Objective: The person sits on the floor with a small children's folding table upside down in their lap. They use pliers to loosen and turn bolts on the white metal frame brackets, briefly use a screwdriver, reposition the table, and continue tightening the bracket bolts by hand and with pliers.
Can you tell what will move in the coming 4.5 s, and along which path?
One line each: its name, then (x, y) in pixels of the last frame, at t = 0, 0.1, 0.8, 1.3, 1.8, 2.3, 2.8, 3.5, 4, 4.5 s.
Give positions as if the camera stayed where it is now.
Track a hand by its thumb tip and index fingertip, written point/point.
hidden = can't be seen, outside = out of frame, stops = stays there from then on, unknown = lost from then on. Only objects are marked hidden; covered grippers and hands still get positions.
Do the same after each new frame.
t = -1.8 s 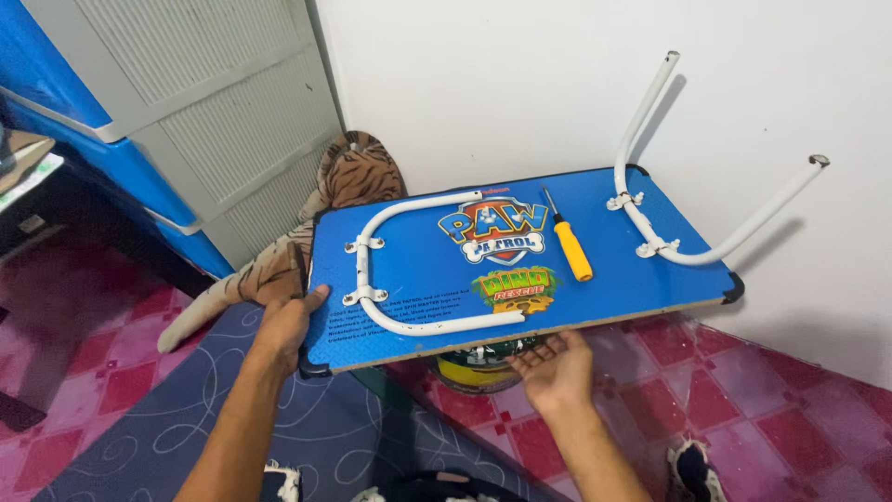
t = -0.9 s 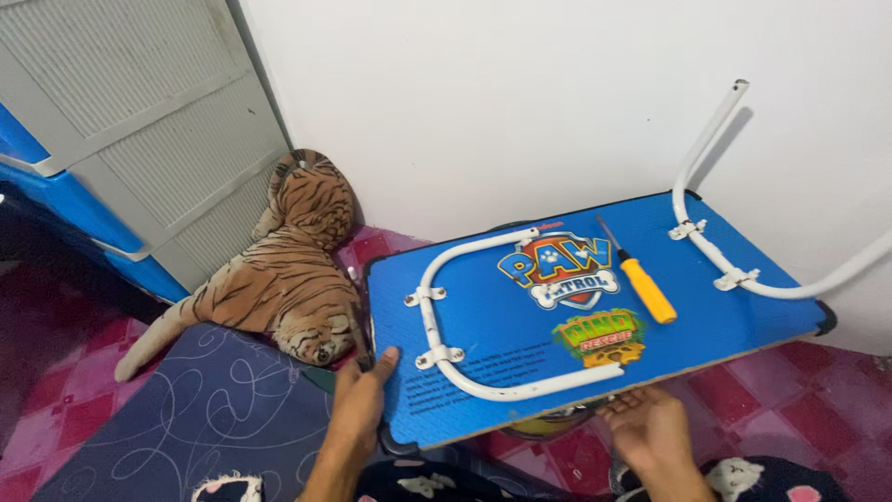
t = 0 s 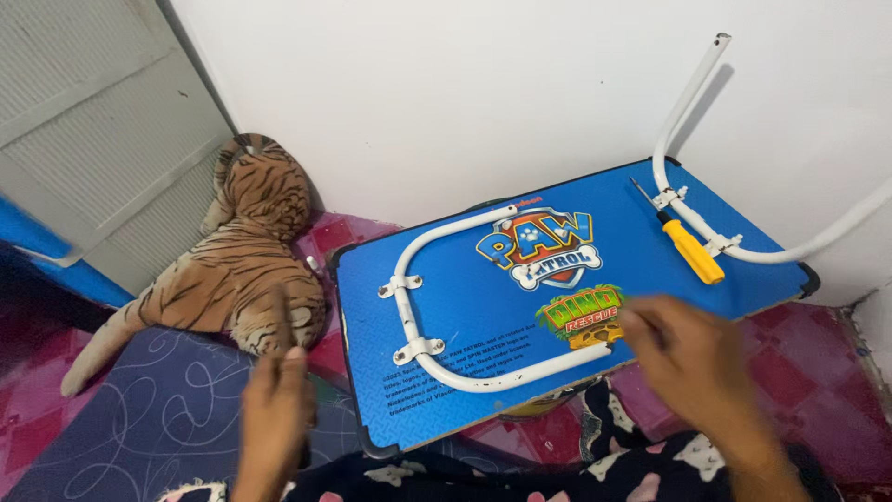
rusty metal pliers: (287, 349) (277, 345) (378, 374) (309, 337) (327, 282) (342, 276) (358, 267) (343, 337) (341, 325) (330, 289)
left hand: (298, 355)/(308, 365) (285, 359)/(296, 363) (404, 480)/(396, 466) (293, 396)/(293, 354) (298, 290)/(301, 280) (319, 271)/(327, 256) (343, 259)/(340, 252) (331, 376)/(316, 381) (326, 341)/(309, 336) (293, 295)/(300, 283)
right hand: (620, 323)/(630, 322) (589, 305)/(595, 297) (389, 466)/(371, 420) (464, 342)/(464, 316) stops

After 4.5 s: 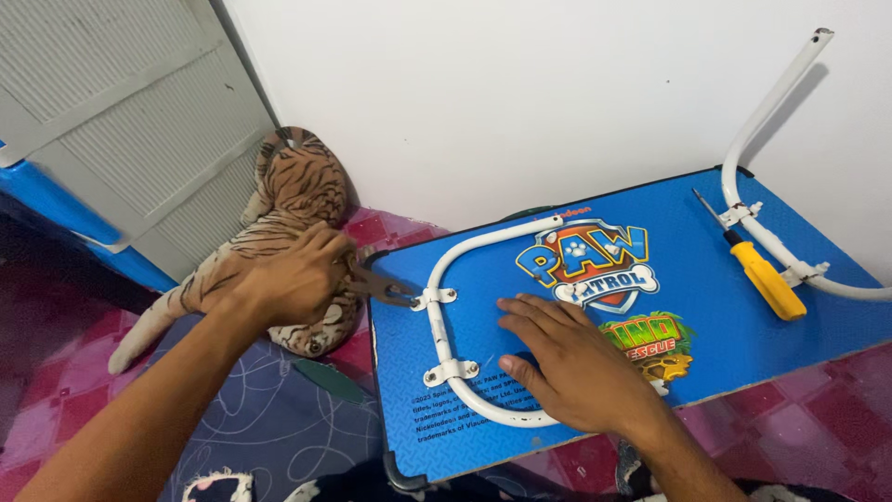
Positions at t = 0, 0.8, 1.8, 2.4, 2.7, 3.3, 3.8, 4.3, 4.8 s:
rusty metal pliers: (367, 283) (391, 262) (375, 291) (374, 321) (380, 284) (392, 265) (378, 327) (370, 311) (389, 274)
left hand: (330, 288)/(337, 274) (372, 250)/(370, 244) (359, 300)/(353, 281) (347, 357)/(343, 347) (347, 281)/(342, 270) (356, 255)/(349, 245) (356, 374)/(346, 379) (338, 347)/(330, 332) (357, 266)/(344, 261)

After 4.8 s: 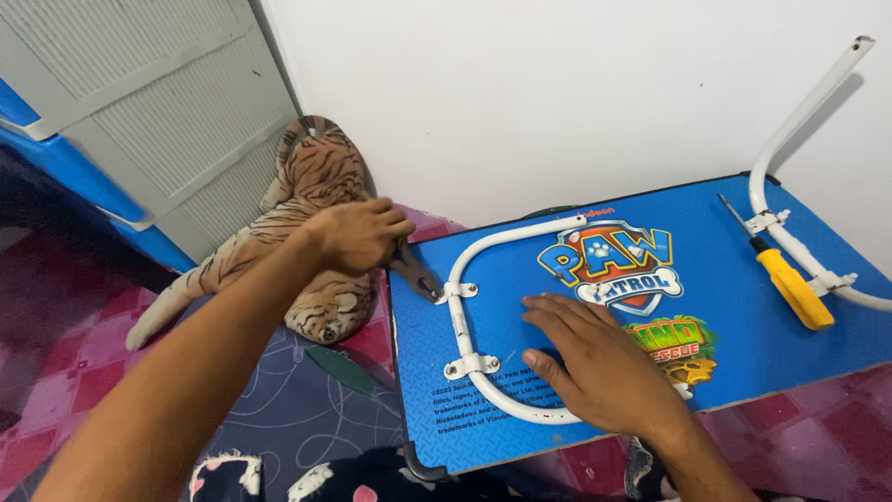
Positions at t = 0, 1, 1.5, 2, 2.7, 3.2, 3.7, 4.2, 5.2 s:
rusty metal pliers: (407, 266) (408, 321) (395, 305) (407, 262) (395, 275) (415, 315) (392, 290) (414, 250) (414, 321)
left hand: (376, 257)/(363, 252) (396, 375)/(383, 364) (359, 338)/(354, 327) (375, 251)/(373, 244) (359, 278)/(352, 268) (413, 371)/(397, 363) (363, 311)/(350, 304) (388, 238)/(382, 229) (417, 374)/(394, 361)

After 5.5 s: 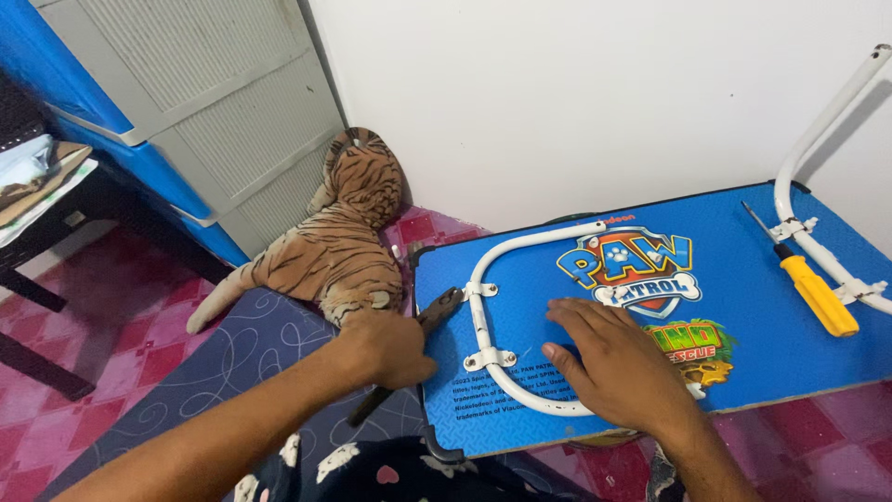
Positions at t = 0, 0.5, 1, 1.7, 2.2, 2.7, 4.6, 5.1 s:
rusty metal pliers: (429, 319) (418, 301) (429, 266) (416, 293) (429, 317) (420, 285) (424, 291) (423, 270)
left hand: (424, 367)/(397, 356) (394, 336)/(397, 317) (411, 259)/(417, 252) (379, 314)/(374, 310) (405, 365)/(398, 355) (390, 292)/(389, 286) (390, 308)/(392, 296) (392, 267)/(392, 260)

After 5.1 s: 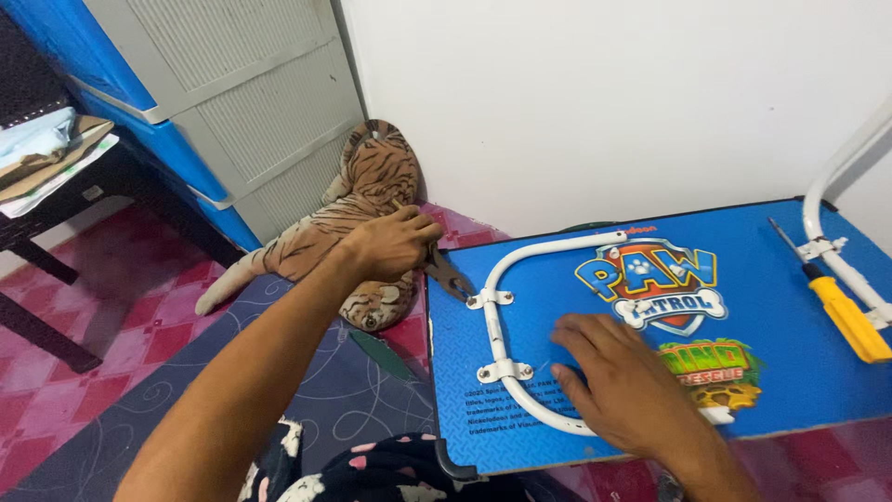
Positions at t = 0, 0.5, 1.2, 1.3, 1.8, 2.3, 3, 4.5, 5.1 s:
rusty metal pliers: (439, 268) (448, 272) (439, 329) (441, 332) (438, 298) (453, 277) (433, 328) (446, 285) (448, 287)
left hand: (407, 263)/(408, 256) (421, 262)/(414, 258) (415, 370)/(404, 362) (416, 382)/(405, 372) (405, 300)/(404, 286) (433, 253)/(431, 248) (399, 360)/(396, 350) (425, 265)/(423, 253) (420, 269)/(417, 258)
right hand: (565, 372)/(567, 340) (564, 368)/(569, 337) (567, 375)/(570, 338) (566, 377)/(570, 338) (571, 391)/(577, 354) (571, 399)/(580, 362) (571, 400)/(579, 362) (593, 410)/(587, 382) (597, 412)/(587, 383)

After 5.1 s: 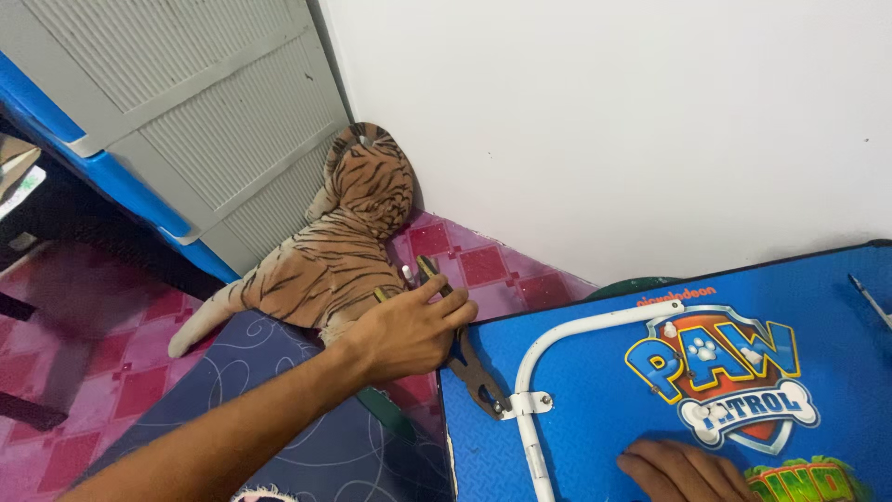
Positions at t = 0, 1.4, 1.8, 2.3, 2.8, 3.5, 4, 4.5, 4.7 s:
rusty metal pliers: (466, 365) (475, 354) (463, 359) (448, 374) (444, 382) (469, 348) (452, 432) (447, 431) (438, 401)
left hand: (430, 344)/(424, 328) (451, 325)/(448, 309) (431, 339)/(428, 318) (412, 379)/(404, 363) (406, 399)/(400, 382) (440, 328)/(436, 314) outside/(410, 473) (411, 495)/(422, 462) (401, 430)/(406, 408)
right hand: (643, 498)/(628, 458) (635, 494)/(623, 451) outside/(631, 458) outside/(646, 484) outside/(636, 473) outside/(635, 473) outside/(635, 470) outside/(648, 483) outside/(648, 487)

